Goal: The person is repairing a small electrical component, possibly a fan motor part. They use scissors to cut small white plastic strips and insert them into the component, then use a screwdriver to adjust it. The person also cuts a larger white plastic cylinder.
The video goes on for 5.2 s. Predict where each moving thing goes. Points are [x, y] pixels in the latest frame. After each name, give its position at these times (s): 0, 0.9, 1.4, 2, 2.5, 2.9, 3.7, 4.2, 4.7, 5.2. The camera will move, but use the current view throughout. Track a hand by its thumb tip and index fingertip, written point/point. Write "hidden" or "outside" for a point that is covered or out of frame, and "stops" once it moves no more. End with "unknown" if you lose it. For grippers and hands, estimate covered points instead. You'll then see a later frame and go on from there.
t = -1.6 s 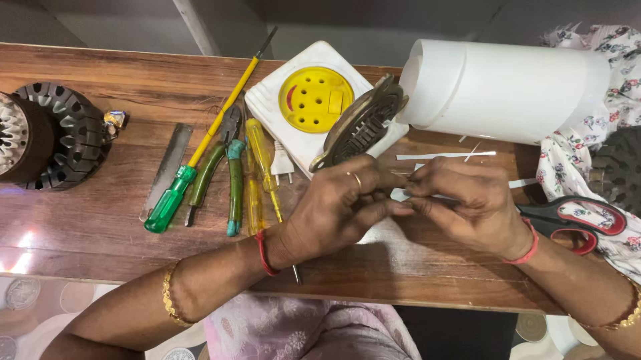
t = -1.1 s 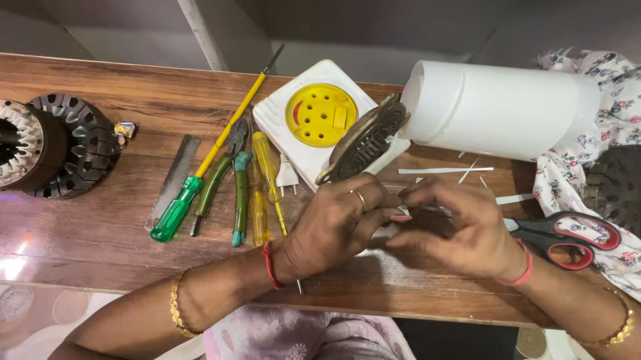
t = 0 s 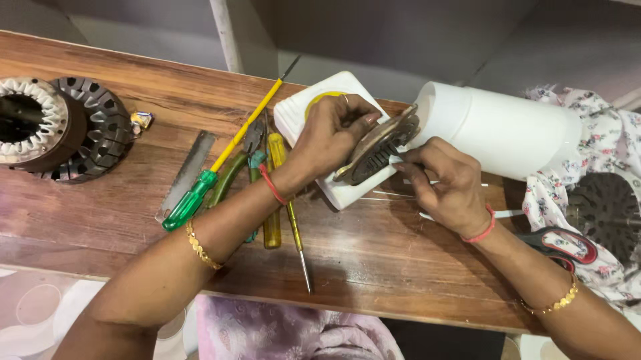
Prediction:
left hand: [374, 116]/[377, 117] [373, 126]/[377, 126] [382, 118]/[369, 146] [387, 119]/[378, 145] [390, 119]/[381, 145] [393, 118]/[401, 133] [389, 117]/[391, 139] [389, 119]/[390, 140] [394, 122]/[383, 147] [386, 112]/[388, 116]
right hand: [406, 168]/[408, 162] [412, 169]/[409, 166] [418, 168]/[408, 160] [408, 168]/[412, 161] [407, 172]/[401, 161] [406, 165]/[413, 163] [412, 158]/[421, 147] [407, 151]/[414, 111] [410, 150]/[415, 122] [404, 155]/[414, 110]

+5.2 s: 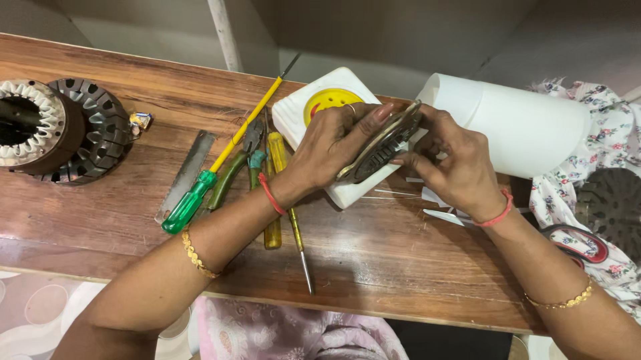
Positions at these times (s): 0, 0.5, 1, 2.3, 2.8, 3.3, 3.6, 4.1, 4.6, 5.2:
translucent yellow tester screwdriver: [272, 225] [272, 225] [272, 225] [272, 225] [282, 200] [370, 279] [393, 272] [534, 240] [503, 239] [495, 223]
left hand: [385, 110]/[387, 114] [383, 121]/[386, 125] [383, 125]/[392, 114] [267, 251]/[277, 230] [268, 251]/[273, 245] outside/[386, 349] [411, 352]/[413, 342] [353, 104]/[342, 56] [388, 157]/[413, 128] [398, 158]/[412, 131]
right hand: [404, 153]/[414, 107] [402, 156]/[412, 109] [401, 155]/[408, 113] [383, 185]/[393, 170] [374, 199]/[383, 188] [370, 269]/[361, 253] [373, 279]/[375, 256] [479, 216]/[448, 180] [457, 213]/[434, 178] [440, 194]/[433, 172]

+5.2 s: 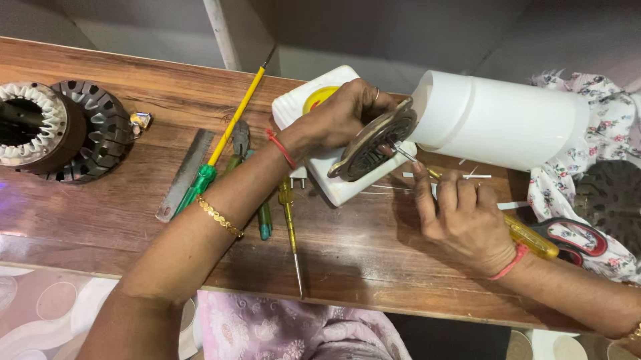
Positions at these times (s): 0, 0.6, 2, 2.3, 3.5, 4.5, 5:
translucent yellow tester screwdriver: [486, 210] [467, 218] [467, 212] [481, 218] [475, 201] [468, 198] [476, 200]
left hand: [391, 152]/[404, 124] [393, 155]/[407, 124] [391, 158]/[405, 125] [393, 159]/[405, 129] [395, 155]/[403, 133] [395, 156]/[400, 137] [394, 154]/[406, 132]
right hand: [433, 186]/[426, 163] [440, 215]/[422, 167] [455, 216]/[432, 172] [453, 206]/[429, 167] [440, 178]/[416, 161] [436, 173]/[426, 159] [436, 184]/[424, 163]

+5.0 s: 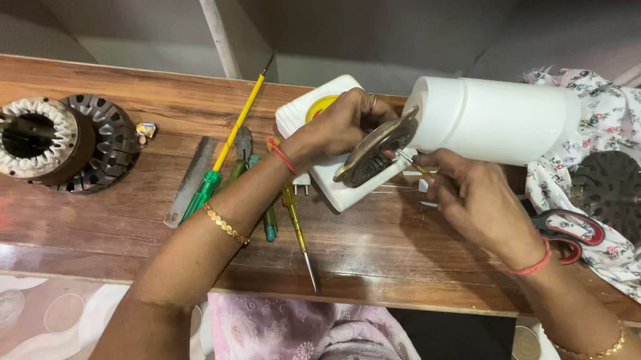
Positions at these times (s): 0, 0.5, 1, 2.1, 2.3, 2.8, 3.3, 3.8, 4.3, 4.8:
white and yellow extension box: [342, 138] [342, 138] [342, 138] [348, 153] [341, 152] [340, 143] [336, 136] [334, 138] stops
translucent yellow tester screwdriver: [476, 200] [488, 219] [446, 244] stops
left hand: [394, 156]/[405, 135] [387, 133]/[405, 109] [392, 175]/[383, 114] [404, 111]/[397, 85] [413, 116]/[403, 100] [407, 129]/[397, 120] [414, 146]/[399, 124] [403, 133]/[403, 128] [415, 143]/[391, 140] [413, 146]/[407, 131]
right hand: [437, 186]/[424, 165] [449, 225]/[435, 207] [400, 189]/[411, 182] [398, 181]/[408, 153] [393, 182]/[409, 156] [396, 180]/[408, 148] [396, 181]/[406, 150] [395, 181]/[410, 166] [395, 180]/[409, 167] [398, 180]/[414, 167]

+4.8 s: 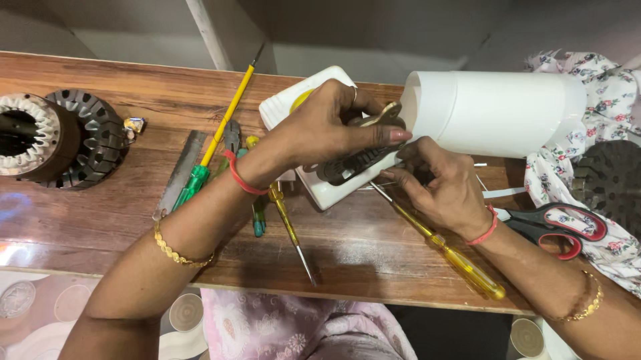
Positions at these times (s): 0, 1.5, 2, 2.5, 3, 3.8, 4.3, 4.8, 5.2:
dark metal stator with mounting ears: [359, 150] [355, 147] [358, 145] [359, 148] [358, 148] [357, 147] [349, 136] stops
white and yellow extension box: [329, 134] [338, 129] [340, 127] [335, 125] [335, 125] [335, 122] [329, 112] stops
small white plastic insulation piece: hidden hidden hidden hidden hidden hidden [429, 180] [430, 185] [418, 192]
left hand: [403, 139]/[399, 123] [339, 118]/[324, 87] [300, 99]/[314, 52] [350, 182]/[316, 96] [348, 182]/[327, 105] [346, 189]/[325, 114] [346, 179]/[317, 99] [392, 219]/[398, 187] [416, 189]/[412, 199]
right hand: [390, 174]/[408, 160] [387, 178]/[402, 144] [385, 163]/[405, 123] [379, 171]/[406, 120] [380, 167]/[399, 127] [395, 176]/[417, 114] [462, 191]/[463, 179] [436, 188]/[443, 187] [440, 195]/[432, 187]

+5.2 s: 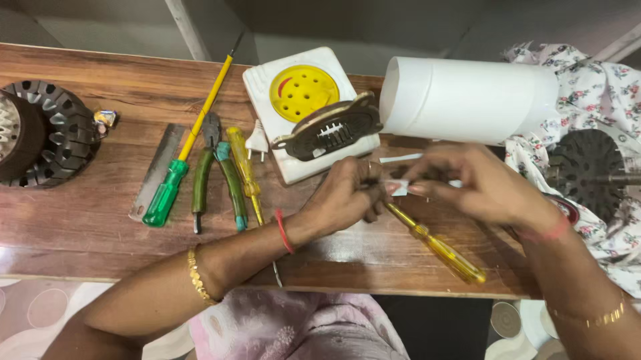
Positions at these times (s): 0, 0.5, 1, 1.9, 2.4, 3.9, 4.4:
black and red scissors: [506, 207] [496, 212] [497, 222] [481, 242] [468, 259] stops
small white plastic insulation piece: [398, 187] [393, 171] [391, 174] [397, 170] [399, 179] [436, 192] [434, 195]
left hand: [395, 185]/[392, 194] [388, 176]/[389, 190] [383, 175]/[392, 168] [386, 174]/[401, 164] [392, 174]/[399, 169] [428, 194]/[428, 180] [428, 195]/[426, 183]
right hand: [419, 190]/[411, 182] [524, 253]/[507, 200] [511, 258]/[503, 206] [489, 286]/[493, 240] [474, 299]/[478, 253] [466, 297]/[478, 250] [455, 300]/[475, 251]

